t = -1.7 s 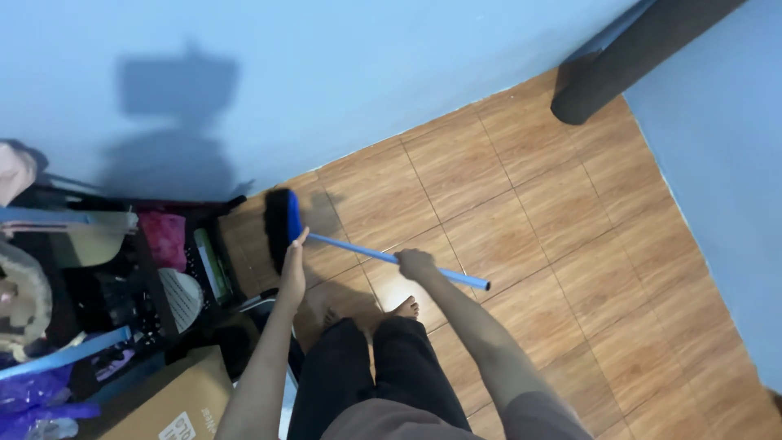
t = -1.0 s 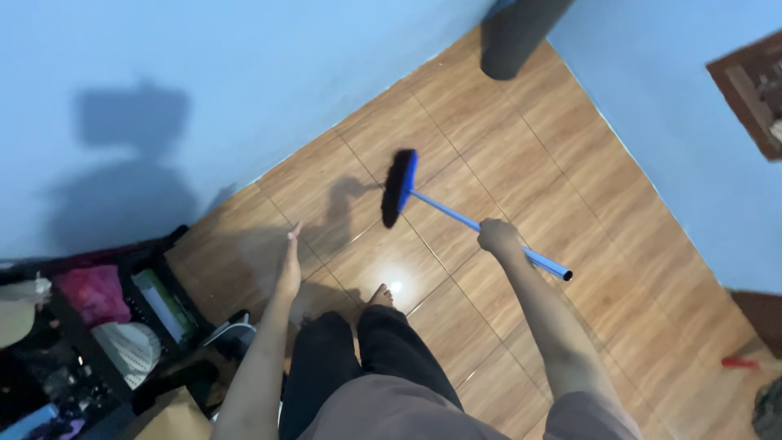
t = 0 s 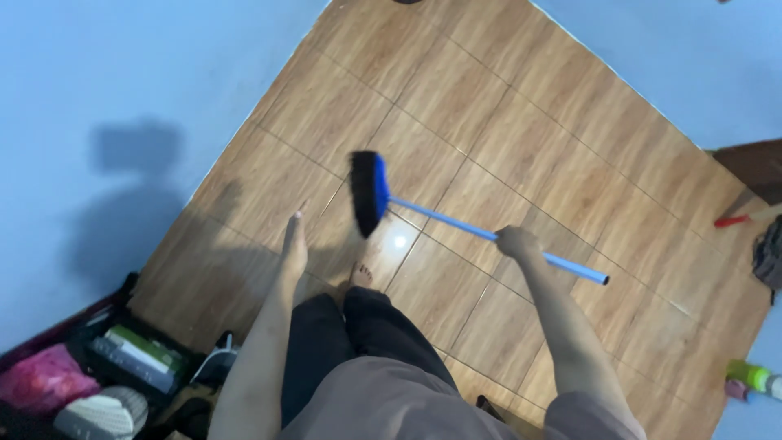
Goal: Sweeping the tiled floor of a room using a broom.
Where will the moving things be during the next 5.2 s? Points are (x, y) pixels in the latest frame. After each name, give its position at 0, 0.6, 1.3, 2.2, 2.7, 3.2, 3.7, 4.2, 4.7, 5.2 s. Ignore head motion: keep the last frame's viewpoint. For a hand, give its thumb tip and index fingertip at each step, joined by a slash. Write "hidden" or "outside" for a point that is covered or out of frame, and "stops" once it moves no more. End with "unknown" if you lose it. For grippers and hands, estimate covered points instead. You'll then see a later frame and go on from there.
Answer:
blue broom with black bristles: (464, 226) (444, 185) (447, 165) (388, 109) (533, 95) (436, 40) (461, 12) outside (550, 39) outside
left hand: (296, 213)/(307, 202) (326, 173)/(337, 163) (282, 96)/(297, 94) (319, 23)/(330, 25) outside outside outside outside outside outside
right hand: (496, 239)/(491, 234) (474, 214)/(470, 208) (473, 185)/(475, 183) (416, 130)/(414, 123) (549, 109)/(553, 110) (464, 61)/(457, 54) (481, 33)/(477, 29) (445, 8)/(441, 10) (575, 52)/(571, 57) (559, 17)/(553, 17)

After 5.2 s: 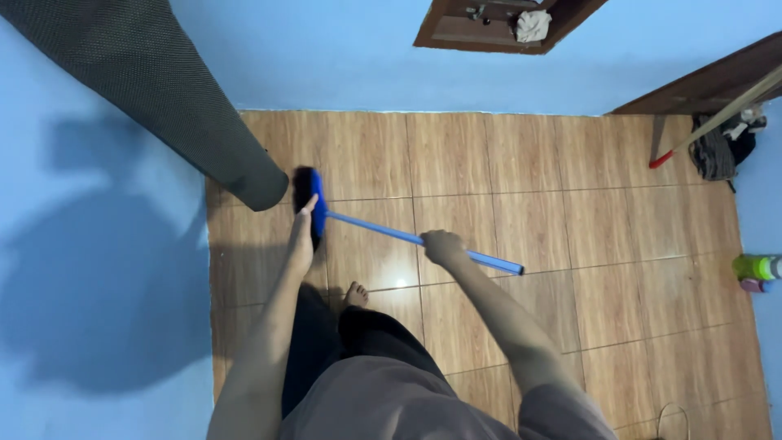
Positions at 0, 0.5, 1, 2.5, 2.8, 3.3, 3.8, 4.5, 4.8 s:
blue broom with black bristles: (397, 233) (421, 182) (289, 106) (375, 111) (455, 143) (504, 162) (388, 209) (488, 235) (432, 203)
left hand: (302, 209)/(315, 194) (254, 157)/(271, 148) (176, 82)/(196, 80) (317, 44)/(326, 47) (351, 39)/(358, 43) (379, 46)/(389, 58) (363, 91)/(375, 102) (418, 123)/(427, 131) (427, 126)/(436, 133)
right hand: (428, 246)/(421, 240) (445, 193)/(443, 192) (316, 116)/(313, 108) (407, 122)/(401, 121) (482, 155)/(476, 152) (517, 179)/(516, 184) (407, 235)/(403, 230) (492, 259)/(493, 260) (446, 235)/(444, 231)

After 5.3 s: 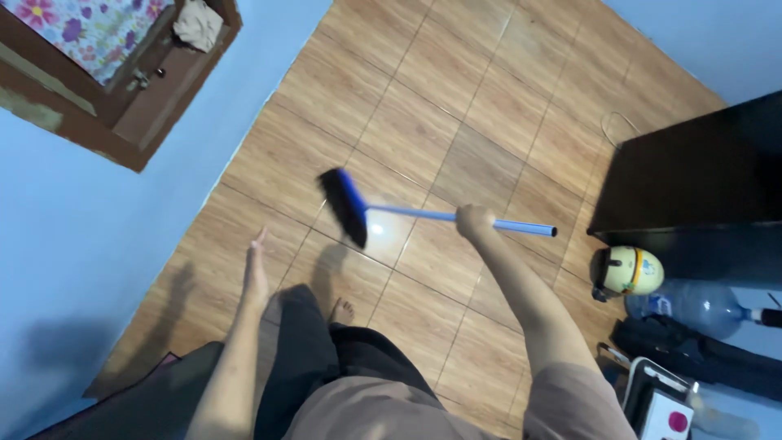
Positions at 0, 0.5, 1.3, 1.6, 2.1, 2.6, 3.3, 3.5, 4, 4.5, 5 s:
blue broom with black bristles: (430, 215) (401, 181) (349, 153) (387, 96) (363, 96) (335, 81) (372, 12) (361, 7) (351, 40) (366, 30) (406, 26)
left hand: (239, 241)/(251, 226) (250, 179)/(265, 169) (222, 124)/(235, 119) (236, 91)/(247, 87) (220, 132)/(232, 123) (279, 151)/(272, 132) (303, 81)/(298, 63) (306, 71)/(298, 52) (268, 110)/(265, 79) (286, 100)/(284, 73) (334, 83)/(334, 63)
right hand: (459, 222)/(461, 220) (426, 191)/(433, 192) (385, 155)/(382, 157) (409, 105)/(417, 107) (415, 84)/(417, 75) (379, 24)/(377, 13) (317, 33)/(308, 50) (331, 19)/(319, 41) (307, 45)/(299, 60) (337, 20)/(329, 43) (376, 11)/(369, 34)

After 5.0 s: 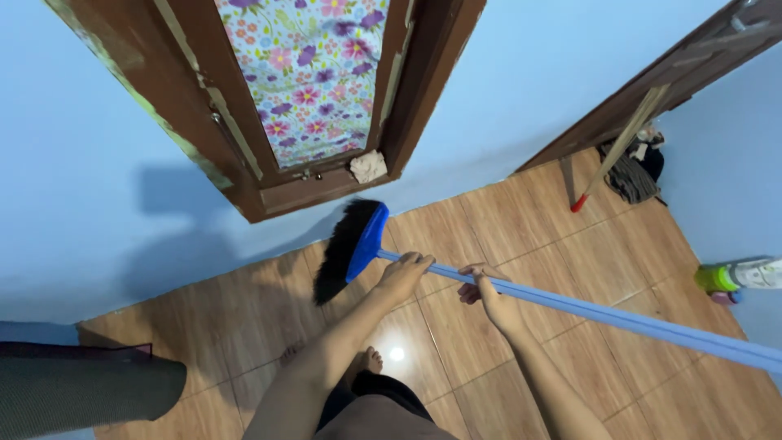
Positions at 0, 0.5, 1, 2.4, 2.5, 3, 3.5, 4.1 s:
blue broom with black bristles: (501, 286) (420, 288) (297, 332) (434, 319) (438, 322) (514, 315) (468, 283) (501, 314)
left hand: (419, 275)/(430, 261) (339, 295)/(334, 300) (261, 328)/(254, 309) (402, 263)/(408, 265) (416, 259)/(419, 262) (448, 239)/(450, 246) (475, 215)/(472, 226) (493, 227)/(488, 240)
right hand: (479, 268)/(465, 274) (437, 254)/(418, 281) (293, 341)/(287, 340) (443, 331)/(439, 326) (449, 337)/(447, 329) (511, 330)/(517, 323) (466, 295)/(466, 293) (502, 334)/(505, 329)

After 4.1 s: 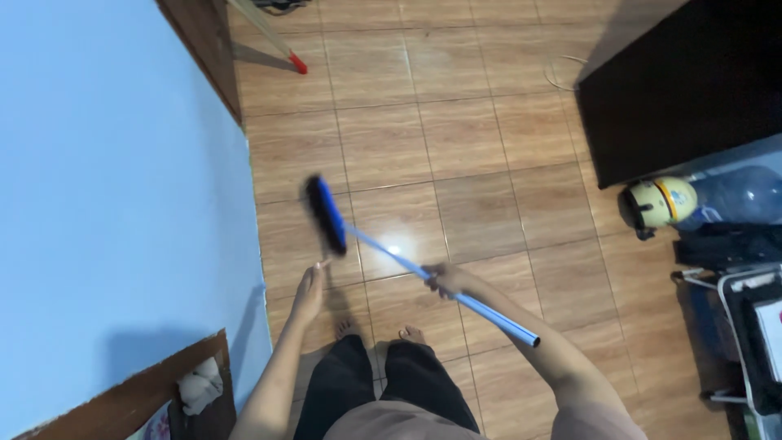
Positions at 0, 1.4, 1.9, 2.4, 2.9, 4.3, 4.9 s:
blue broom with black bristles: (409, 265) outside outside outside outside outside outside
left hand: (316, 264)/(328, 261) (478, 396)/(477, 393) (481, 439)/(479, 434) (463, 421)/(459, 417) (497, 435)/(495, 433) outside outside
right hand: (429, 278)/(423, 264) outside outside outside outside outside outside

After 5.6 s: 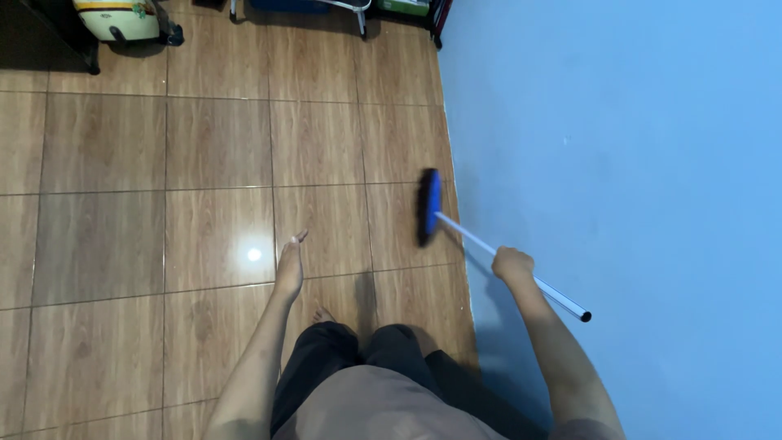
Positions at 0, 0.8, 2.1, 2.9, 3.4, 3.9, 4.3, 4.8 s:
blue broom with black bristles: (489, 249) (391, 206) (453, 154) (451, 136) (450, 80) (474, 46) outside outside
left hand: (292, 238)/(305, 232) (301, 201)/(311, 196) (364, 142)/(368, 141) (333, 103)/(338, 102) (322, 45)/(328, 48) (332, 11)/(336, 17) outside outside
right hand: (498, 261)/(500, 259) (416, 215)/(409, 209) (461, 159)/(458, 154) (461, 144)/(461, 142) (468, 80)/(465, 82) (479, 50)/(479, 52) outside outside

